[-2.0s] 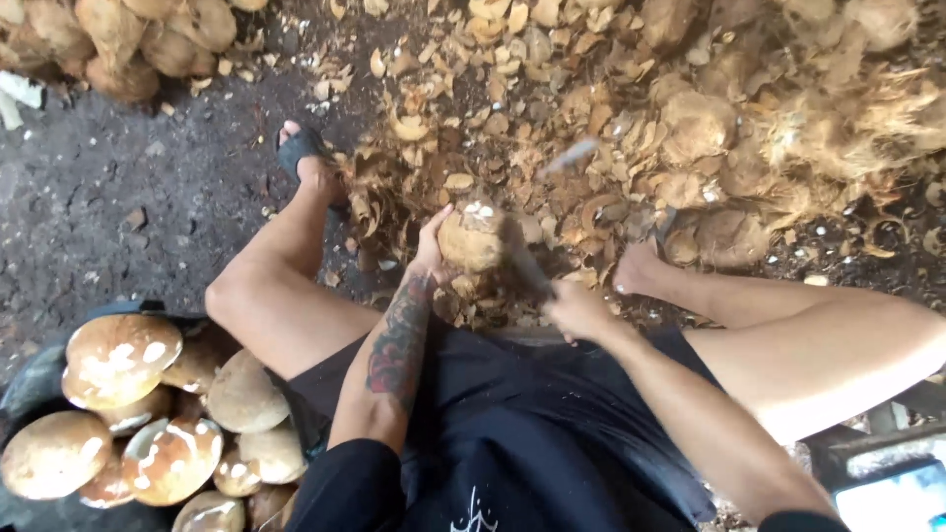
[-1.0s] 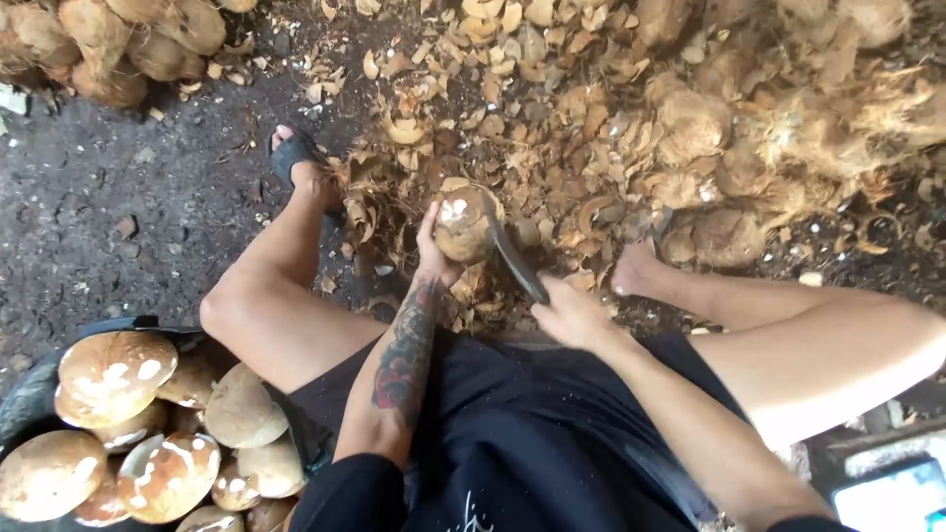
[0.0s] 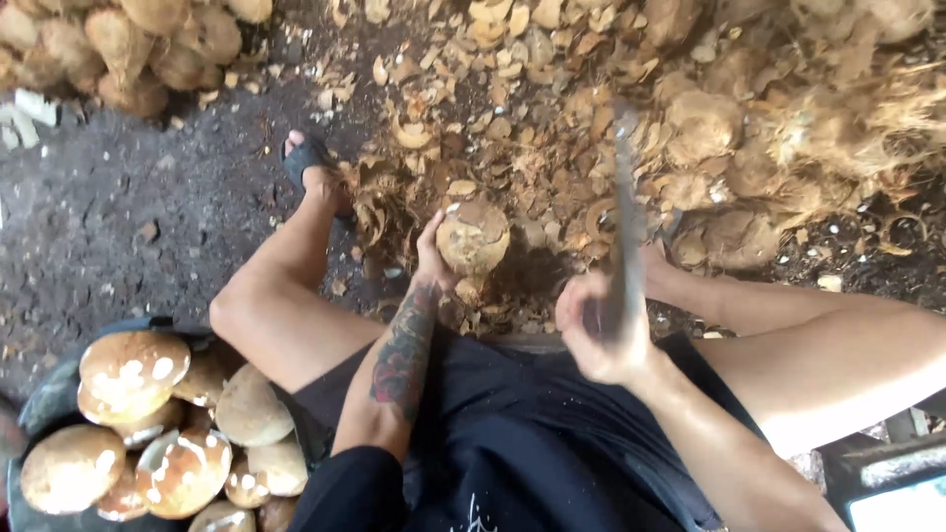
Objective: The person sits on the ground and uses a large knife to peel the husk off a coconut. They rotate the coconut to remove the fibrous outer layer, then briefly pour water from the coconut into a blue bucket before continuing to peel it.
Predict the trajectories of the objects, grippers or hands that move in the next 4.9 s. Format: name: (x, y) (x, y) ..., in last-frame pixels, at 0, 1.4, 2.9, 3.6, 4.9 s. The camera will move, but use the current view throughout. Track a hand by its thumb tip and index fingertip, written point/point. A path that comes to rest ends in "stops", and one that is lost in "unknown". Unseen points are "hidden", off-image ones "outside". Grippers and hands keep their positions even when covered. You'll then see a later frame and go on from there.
partly shelled coconut: (473, 236) (465, 229) (192, 225) outside outside
large curved knife: (625, 244) (510, 272) (382, 280) outside outside
left hand: (441, 211)/(469, 211) (433, 206)/(467, 211) (130, 259)/(173, 210) outside outside
right hand: (559, 312)/(564, 321) (535, 329)/(536, 302) (451, 373)/(447, 366) outside outside

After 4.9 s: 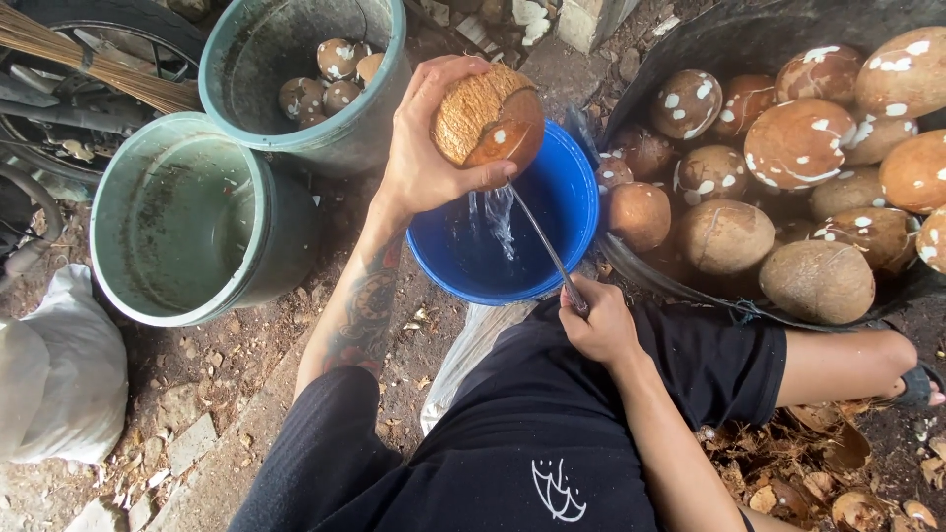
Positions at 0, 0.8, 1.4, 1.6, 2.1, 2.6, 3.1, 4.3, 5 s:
partly shelled coconut: (489, 123) (514, 117) (524, 120) (535, 112) (875, 17) outside outside (771, 529) (743, 515)
large curved knife: (545, 244) (563, 245) (567, 240) (572, 229) outside outside outside outside outside
left hand: (516, 164)/(483, 69) (542, 170)/(519, 86) (553, 168)/(548, 104) (554, 159)/(563, 110) (874, 90)/outside outside outside outside outside/(769, 523)
right hand: (570, 304)/(575, 312) (570, 315)/(574, 321) (567, 308)/(572, 313) (570, 305)/(574, 309) (825, 409)/(825, 398) outside outside outside outside

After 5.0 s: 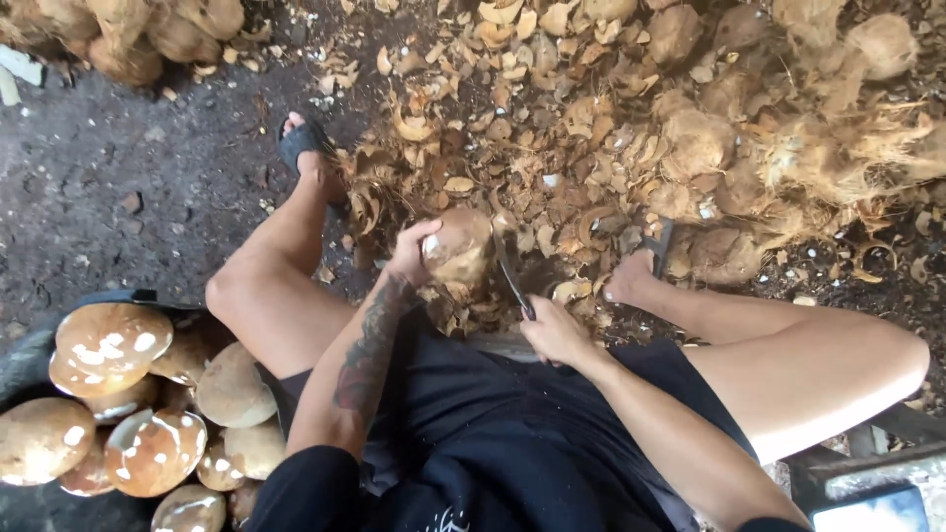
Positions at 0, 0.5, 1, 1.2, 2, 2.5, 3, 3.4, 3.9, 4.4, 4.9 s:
partly shelled coconut: (460, 245) (446, 225) (450, 225) (443, 229) (446, 214) (433, 213) (438, 200) (456, 217) stops
large curved knife: (511, 278) (509, 271) (564, 321) (532, 279) (511, 258) (487, 256) (522, 263) (571, 241) (517, 269) (527, 267) (510, 265)
left hand: (440, 209)/(452, 221) (415, 196)/(441, 206) (417, 194)/(450, 200) (409, 198)/(440, 194) (406, 184)/(440, 183) (391, 185)/(436, 179) (381, 174)/(442, 175) (432, 187)/(462, 199) (430, 189)/(457, 188) (427, 193)/(457, 192) (431, 189)/(455, 197)
right hand: (519, 322)/(528, 330) (515, 321)/(518, 314) (529, 333)/(536, 343) (530, 321)/(533, 324) (519, 324)/(520, 323) (477, 334)/(482, 321) (519, 307)/(522, 310) (525, 306)/(523, 317) (514, 334)/(517, 334) (525, 312)/(529, 317) (511, 314)/(515, 314)

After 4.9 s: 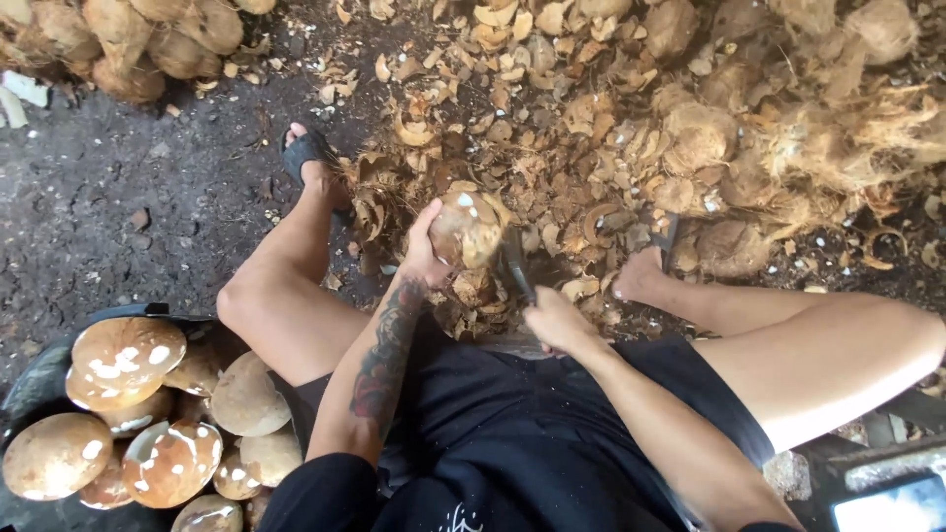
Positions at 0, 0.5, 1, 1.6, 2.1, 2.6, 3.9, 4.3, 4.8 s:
large curved knife: (519, 270) (508, 274) (519, 275) (549, 300) (549, 279) (509, 269) (545, 255) (521, 278) (697, 262)
left hand: (436, 200)/(460, 206) (445, 200)/(470, 218) (441, 200)/(462, 200) (444, 214)/(470, 200) (437, 208)/(469, 207) (432, 206)/(459, 208) (452, 213)/(461, 200) (453, 205)/(470, 207) (421, 200)/(455, 201)
right hand: (522, 320)/(526, 319) (542, 319)/(543, 324) (498, 331)/(505, 321) (526, 404)/(544, 392) (540, 317)/(544, 323) (521, 321)/(532, 302) (514, 358)/(527, 350) (539, 329)/(540, 329) (543, 338)/(562, 338)

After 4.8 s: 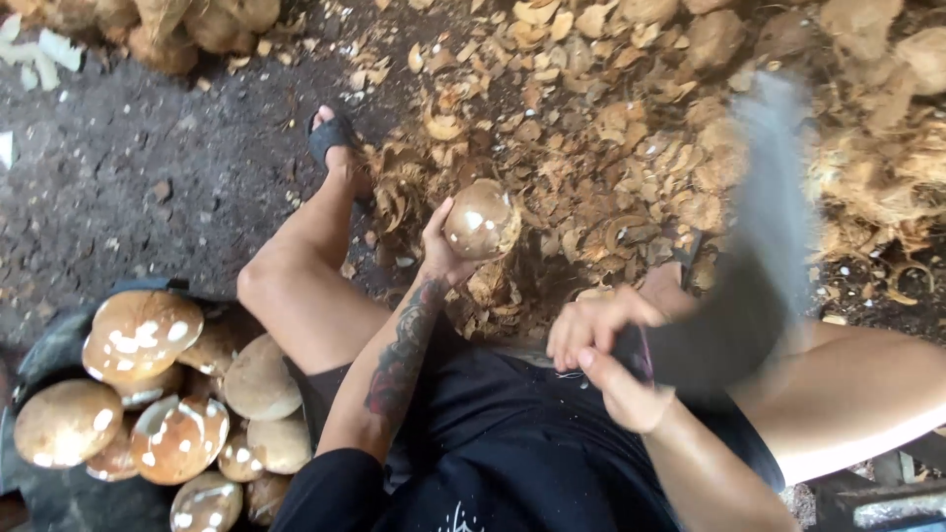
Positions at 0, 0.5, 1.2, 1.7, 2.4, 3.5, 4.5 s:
partly shelled coconut: (482, 220) (490, 224) (487, 222) (485, 221) (484, 230) (484, 225) (481, 251)
large curved knife: (746, 288) (580, 275) (594, 249) (565, 279) (574, 267) (548, 252) (568, 334)
left hand: (452, 192)/(484, 196) (470, 193)/(488, 204) (450, 195)/(484, 197) (422, 194)/(484, 182) (440, 198)/(487, 201) (445, 191)/(492, 191) (479, 210)/(495, 229)
right hand: (573, 347)/(592, 349) (573, 312)/(575, 313) (565, 314)/(568, 316) (555, 318)/(556, 328) (564, 316)/(565, 324) (522, 302)/(531, 296) (563, 339)/(566, 329)

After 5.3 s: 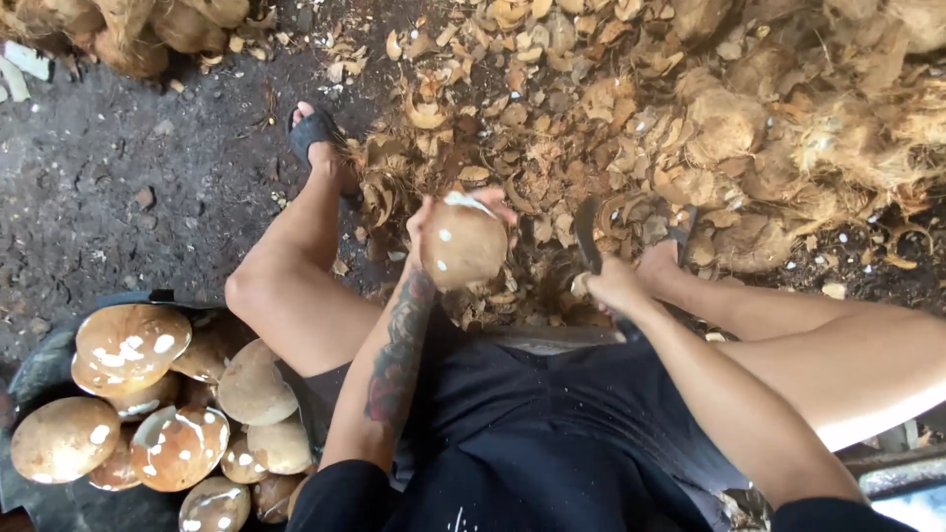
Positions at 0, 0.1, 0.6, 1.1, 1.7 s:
partly shelled coconut: (464, 242) (461, 217) (468, 221) (472, 218) (402, 188)
large curved knife: (590, 244) (598, 222) (617, 148) (630, 125) (558, 178)
left hand: (436, 189)/(503, 193) (424, 175)/(484, 174) (442, 189)/(470, 196) (448, 185)/(470, 194) (355, 186)/(379, 160)
right hand: (581, 284)/(590, 273) (587, 273)/(605, 247) (603, 193)/(622, 181) (607, 162)/(627, 153) (386, 196)/(397, 158)

